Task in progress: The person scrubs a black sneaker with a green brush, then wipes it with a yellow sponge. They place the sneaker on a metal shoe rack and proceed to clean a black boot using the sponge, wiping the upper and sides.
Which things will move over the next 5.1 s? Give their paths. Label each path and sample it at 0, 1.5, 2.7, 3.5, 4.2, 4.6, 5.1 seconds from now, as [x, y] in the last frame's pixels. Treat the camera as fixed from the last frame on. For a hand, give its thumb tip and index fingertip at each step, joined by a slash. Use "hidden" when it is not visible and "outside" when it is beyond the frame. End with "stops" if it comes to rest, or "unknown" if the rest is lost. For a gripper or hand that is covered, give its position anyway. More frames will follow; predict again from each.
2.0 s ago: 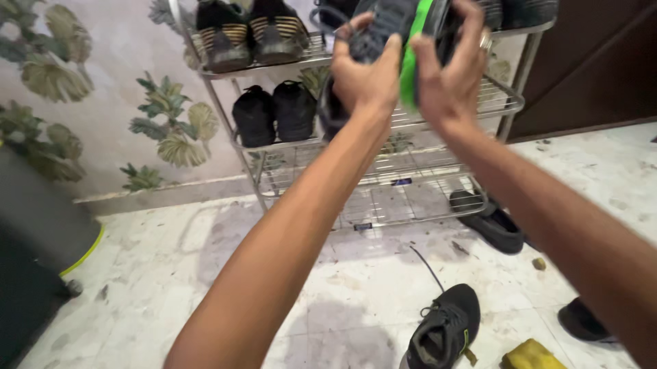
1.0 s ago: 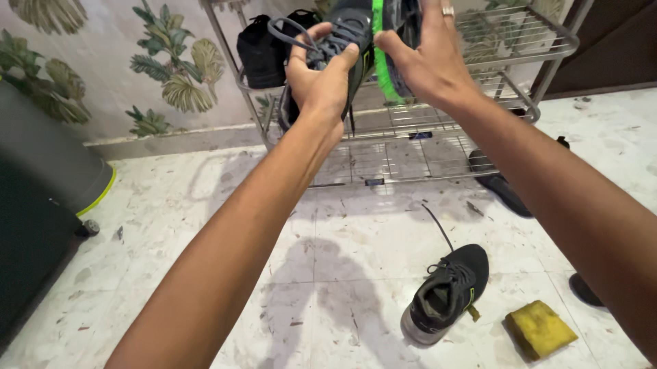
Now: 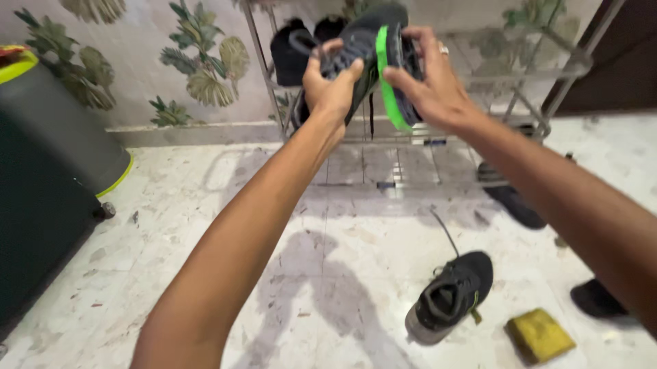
black sneaker with grey laces: [351, 59] [353, 55] [359, 67] [358, 62] [362, 58] [368, 63] [394, 72]
green-bristled scrub brush: [398, 77] [409, 64] [367, 145] [407, 69] [422, 37] [429, 63] [480, 35]
left hand: [361, 62]/[344, 45] [331, 55]/[323, 38] [331, 77]/[328, 62] [369, 82]/[330, 25] [373, 88]/[342, 15] [363, 67]/[321, 26] [345, 85]/[337, 89]
right hand: [390, 72]/[411, 30] [396, 96]/[410, 38] [356, 165]/[367, 108] [392, 85]/[411, 33] [401, 60]/[431, 3] [403, 62]/[451, 25] [441, 48]/[502, 6]

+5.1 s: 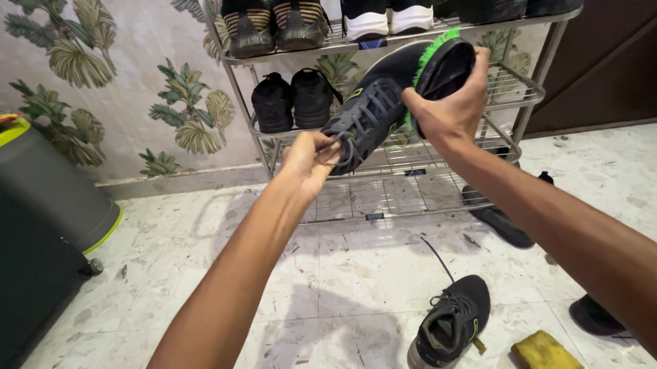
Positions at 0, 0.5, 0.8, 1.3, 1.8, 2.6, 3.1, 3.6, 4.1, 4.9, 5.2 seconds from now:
black sneaker with grey laces: [370, 111] [370, 101] [356, 110] [346, 100] [341, 107] [337, 94] [342, 92] [344, 96] [340, 96] [344, 97] [337, 114]
green-bristled scrub brush: [441, 77] [439, 67] [437, 65] [354, 130] [391, 82] [358, 118] [371, 118] [387, 103] [382, 91] [331, 111] [371, 78]
left hand: [325, 126]/[319, 128] [343, 115]/[358, 118] [356, 135]/[346, 115] [343, 144]/[339, 119] [345, 154]/[336, 118] [330, 140]/[335, 117] [327, 138]/[337, 113] [331, 135]/[340, 113] [325, 135]/[334, 112] [336, 139]/[334, 117] [336, 152]/[328, 127]
right hand: [408, 89]/[456, 52] [408, 86]/[456, 36] [411, 82]/[463, 25] [355, 154]/[357, 78] [376, 109]/[394, 33] [366, 148]/[364, 70] [368, 148]/[377, 68] [381, 134]/[394, 57] [374, 121]/[390, 45] [335, 140]/[322, 76] [361, 105]/[357, 43]

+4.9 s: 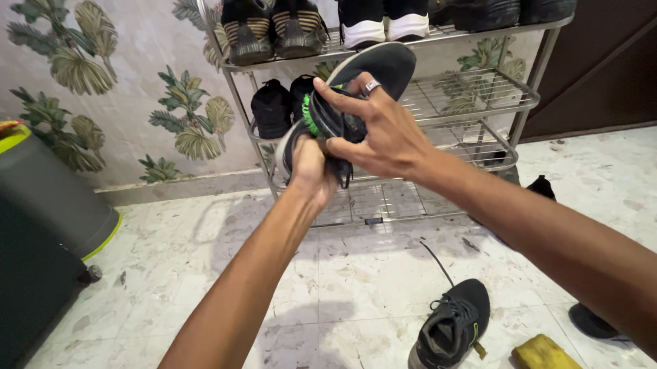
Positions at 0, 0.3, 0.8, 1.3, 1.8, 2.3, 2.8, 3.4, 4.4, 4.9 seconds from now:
black sneaker with grey laces: [344, 103] [337, 119] [329, 111] [334, 111] [340, 104] [346, 112] [339, 132] [330, 128] [351, 70] [322, 64]
green-bristled scrub brush: [331, 117] [370, 84] [357, 106] [348, 117] [349, 136] [378, 120] [369, 122] [371, 123] [415, 72] [370, 136]
left hand: [336, 144]/[334, 122] [336, 157]/[328, 132] [327, 153]/[329, 134] [324, 151]/[329, 135] [325, 144]/[330, 126] [317, 122]/[332, 119] [356, 162]/[344, 139] [344, 144]/[332, 135] [355, 150]/[349, 141] [345, 162]/[333, 119]
right hand: [335, 145]/[322, 82] [360, 111]/[356, 50] [353, 131]/[348, 71] [352, 146]/[338, 86] [354, 158]/[341, 96] [366, 148]/[379, 70] [373, 156]/[355, 91] [369, 150]/[365, 84] [390, 81]/[435, 6] [362, 148]/[373, 57]

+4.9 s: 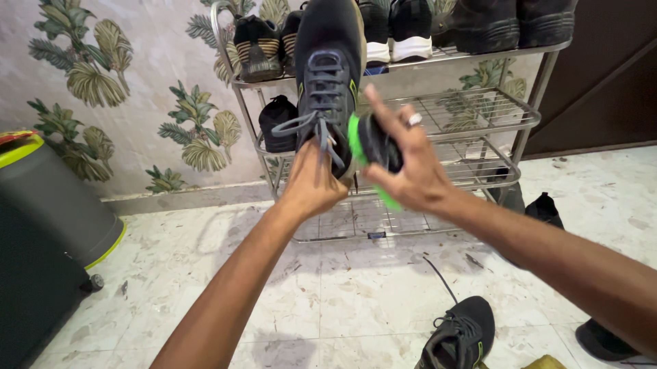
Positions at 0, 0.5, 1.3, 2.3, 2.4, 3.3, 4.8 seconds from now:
black sneaker with grey laces: [328, 82] [318, 78] [324, 88] [357, 67] [362, 71] [410, 88] [392, 116]
green-bristled scrub brush: [376, 152] [369, 159] [381, 118] [400, 47] [406, 52] [346, 143] [384, 79]
left hand: [350, 176]/[339, 134] [356, 187]/[338, 147] [362, 195]/[333, 142] [372, 157]/[373, 117] [378, 158]/[378, 112] [388, 175]/[387, 153] [395, 187]/[397, 159]
right hand: [367, 164]/[379, 77] [366, 172]/[366, 90] [368, 120]/[389, 51] [389, 40]/outside [390, 41]/outside [347, 171]/[329, 114] [385, 115]/[367, 50]

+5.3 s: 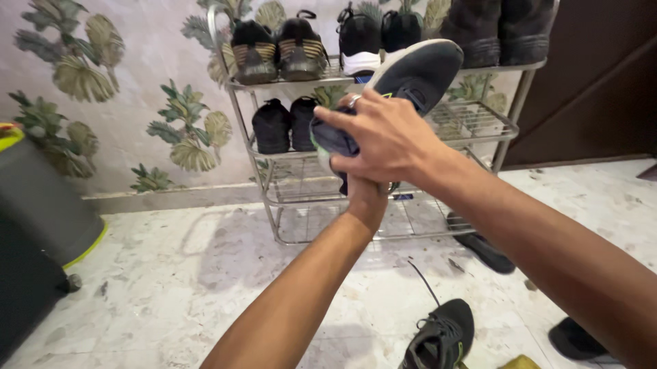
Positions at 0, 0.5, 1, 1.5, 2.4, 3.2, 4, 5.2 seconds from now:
black sneaker with grey laces: [395, 94] [358, 112] [357, 103] [352, 114] [342, 121] [355, 113] [394, 129] [364, 121]
green-bristled scrub brush: [334, 136] [373, 93] [328, 122] [350, 112] [345, 114] [342, 130] [311, 157] [380, 66]
left hand: [373, 166]/[380, 135] [353, 148]/[358, 133] [340, 159]/[346, 136] [340, 158]/[342, 145] [343, 181]/[343, 156] [355, 163]/[354, 158] [366, 170]/[370, 144] [372, 194]/[364, 163]
right hand: [335, 156]/[321, 104] [366, 106]/[369, 52] [333, 141]/[321, 93] [346, 133]/[341, 88] [338, 131]/[338, 87] [340, 142]/[337, 98] [316, 173]/[300, 138] [371, 90]/[369, 51]

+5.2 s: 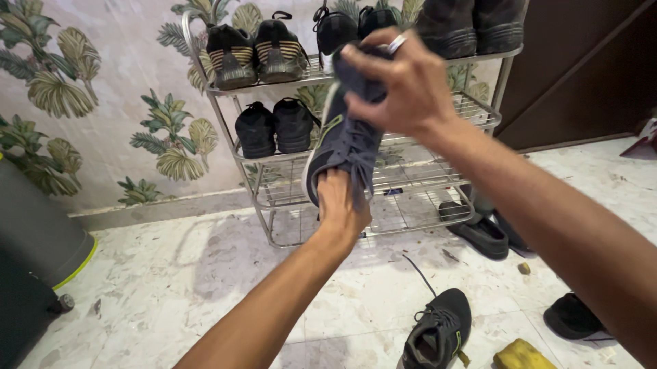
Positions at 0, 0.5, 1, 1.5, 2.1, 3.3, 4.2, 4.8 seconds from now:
black sneaker with grey laces: [351, 128] [347, 109] [359, 118] [361, 124] [337, 114] [352, 147] [366, 165] [378, 147]
green-bristled scrub brush: [361, 74] [330, 142] [377, 56] [386, 62] [327, 139] [379, 126] [366, 175] [369, 164]
left hand: [363, 200]/[354, 170] [362, 198]/[350, 167] [370, 196]/[359, 159] [377, 202]/[356, 162] [360, 187]/[347, 156] [353, 195]/[353, 192] [360, 201]/[350, 181] [320, 119]/[348, 142]
right hand: [354, 98]/[349, 60] [333, 161]/[321, 118] [365, 76]/[370, 35] [379, 77]/[383, 37] [328, 154]/[318, 116] [370, 113]/[383, 90] [352, 165]/[354, 127] [364, 178]/[370, 126]

